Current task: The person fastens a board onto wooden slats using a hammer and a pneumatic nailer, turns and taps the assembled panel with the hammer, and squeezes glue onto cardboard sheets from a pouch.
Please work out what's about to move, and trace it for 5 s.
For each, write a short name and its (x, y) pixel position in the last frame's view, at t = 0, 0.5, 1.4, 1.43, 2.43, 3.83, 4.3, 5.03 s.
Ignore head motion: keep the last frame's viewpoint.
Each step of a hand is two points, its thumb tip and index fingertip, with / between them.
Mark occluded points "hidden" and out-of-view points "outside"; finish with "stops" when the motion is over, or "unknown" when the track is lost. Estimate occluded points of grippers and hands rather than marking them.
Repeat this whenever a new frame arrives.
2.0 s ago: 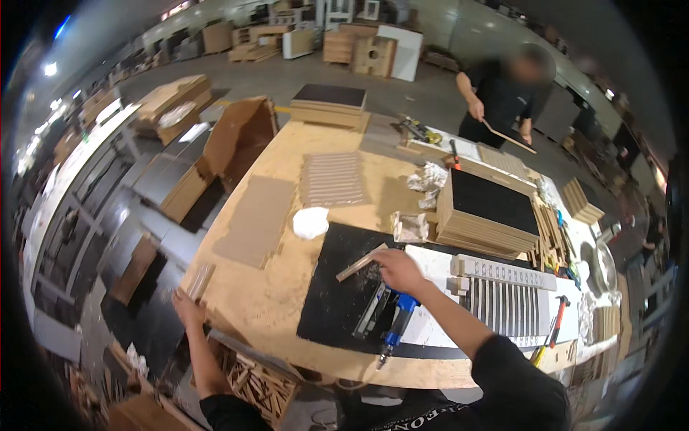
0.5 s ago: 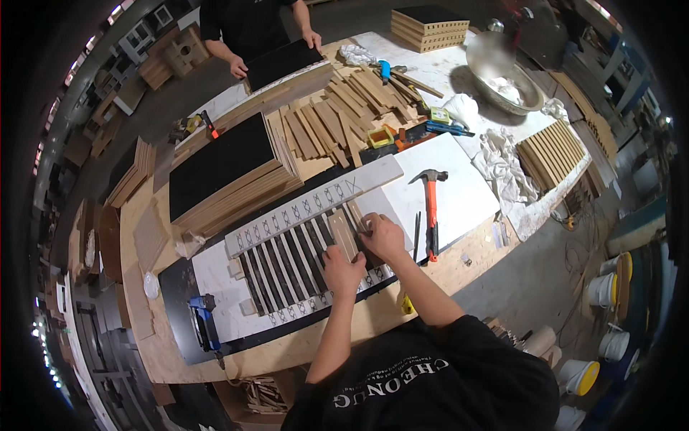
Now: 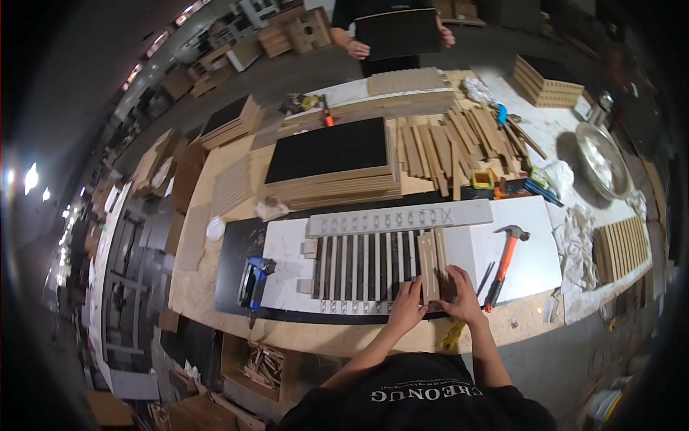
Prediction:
short wooden slat: (441, 264) (436, 258) (428, 257) (431, 256) hidden hidden hidden hidden
short wooden slat: (427, 267) (420, 260) (414, 258) (417, 258) hidden hidden hidden hidden
plain brown cardboard sheet: (194, 237) (194, 237) (194, 237) (194, 237) (194, 237) (196, 237) (190, 265) (191, 279)
left hand: (427, 307)/(420, 275) (418, 295)/(409, 271) (426, 298)/(409, 265) (427, 296)/(409, 264) (207, 334)/(204, 333) (206, 273)/(206, 259) (215, 289)/(210, 277) (216, 263)/(208, 252)
right hand: (442, 302)/(450, 267) (432, 302)/(442, 269) (439, 300)/(447, 267) (441, 300)/(448, 267) (266, 291)/(262, 284) (199, 216)/(206, 199) (187, 258)/(186, 238) (216, 233)/(219, 217)

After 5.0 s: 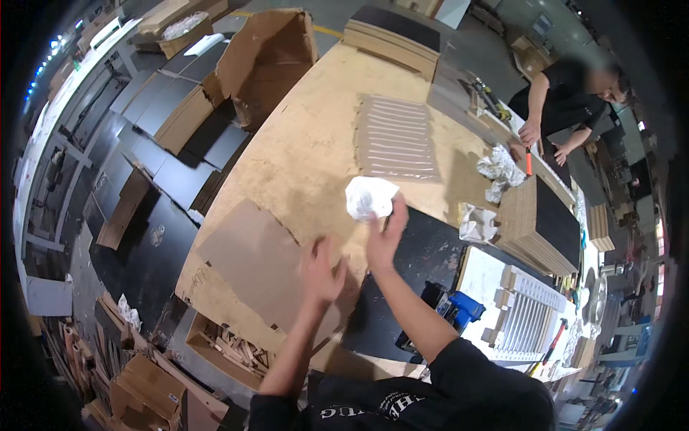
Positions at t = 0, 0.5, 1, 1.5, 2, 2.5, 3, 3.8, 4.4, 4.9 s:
white glue pouch: (370, 198) (371, 242) (298, 335) (261, 331) (215, 286) (219, 258) (219, 250) (232, 321) (251, 407) (264, 423)
left hand: (344, 263)/(330, 236) (372, 269)/(367, 241) (289, 337)/(270, 308) (285, 352)/(262, 320) (205, 303)/(217, 270) (213, 256)/(210, 240) (216, 246)/(207, 234) (239, 318)/(215, 303) (230, 408)/(235, 377) (238, 419)/(244, 389)
right hand: (371, 215)/(399, 196) (371, 240)/(365, 230) (306, 351)/(298, 310) (321, 394)/(286, 340) (317, 206)/(327, 185) (308, 209)/(321, 183) (306, 210)/(320, 183) (298, 217)/(301, 214) (294, 389)/(277, 372) (299, 406)/(291, 400)

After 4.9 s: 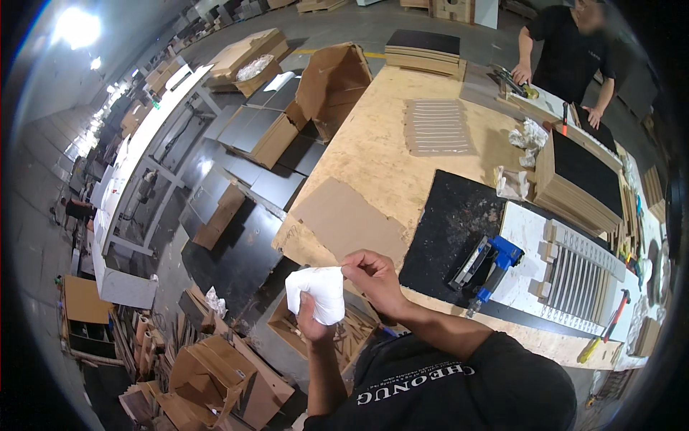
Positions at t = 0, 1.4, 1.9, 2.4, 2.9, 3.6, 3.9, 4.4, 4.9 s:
white glue pouch: (317, 293) (307, 280) (303, 204) (312, 190) (313, 186) (310, 189) (306, 192) (297, 200) (281, 213)
left hand: (299, 293)/(311, 271) (284, 276)/(303, 261) (300, 200)/(299, 202) (311, 182)/(308, 183) (314, 178)/(310, 181) (311, 180)/(307, 185) (306, 183)/(302, 188) (297, 191)/(294, 194) (283, 207)/(279, 207)
right hand: (345, 269)/(341, 265) (381, 198)/(378, 204) (368, 183)/(377, 163) stops

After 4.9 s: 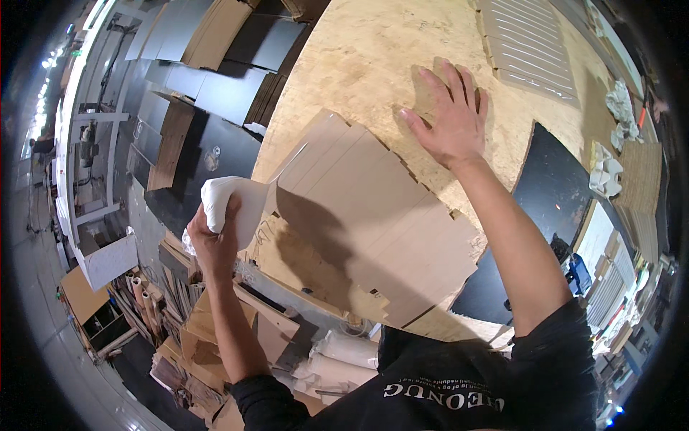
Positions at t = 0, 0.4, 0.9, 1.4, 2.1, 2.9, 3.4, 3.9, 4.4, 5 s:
white glue pouch: (235, 207) (229, 221) (272, 154) (266, 163) (293, 142) (262, 178) (232, 218) (246, 207) (311, 143) (285, 169)
left hand: (234, 197)/(227, 193) (229, 214)/(223, 211) (274, 139)/(263, 136) (270, 146)/(260, 143) (299, 126)/(281, 126) (267, 164)/(253, 163) (232, 210)/(224, 204) (249, 200)/(240, 194) (318, 130)/(302, 124) (293, 157)/(278, 152)

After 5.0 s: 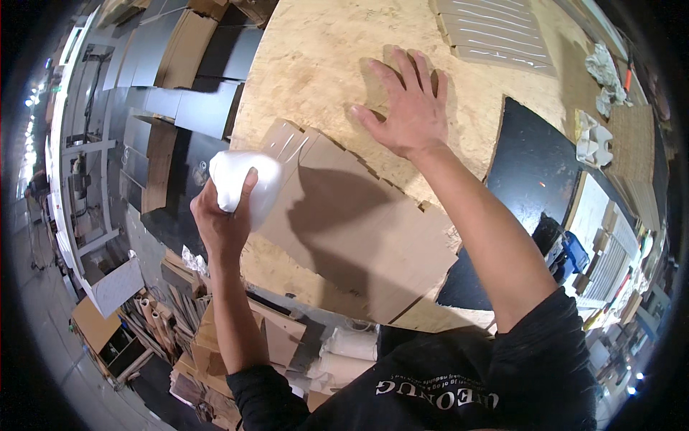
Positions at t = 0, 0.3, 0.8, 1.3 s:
white glue pouch: (247, 184) (232, 219) (223, 241) (273, 167)
left hand: (250, 172)/(239, 168) (233, 209)/(223, 205) (226, 233)/(216, 227) (278, 155)/(264, 151)

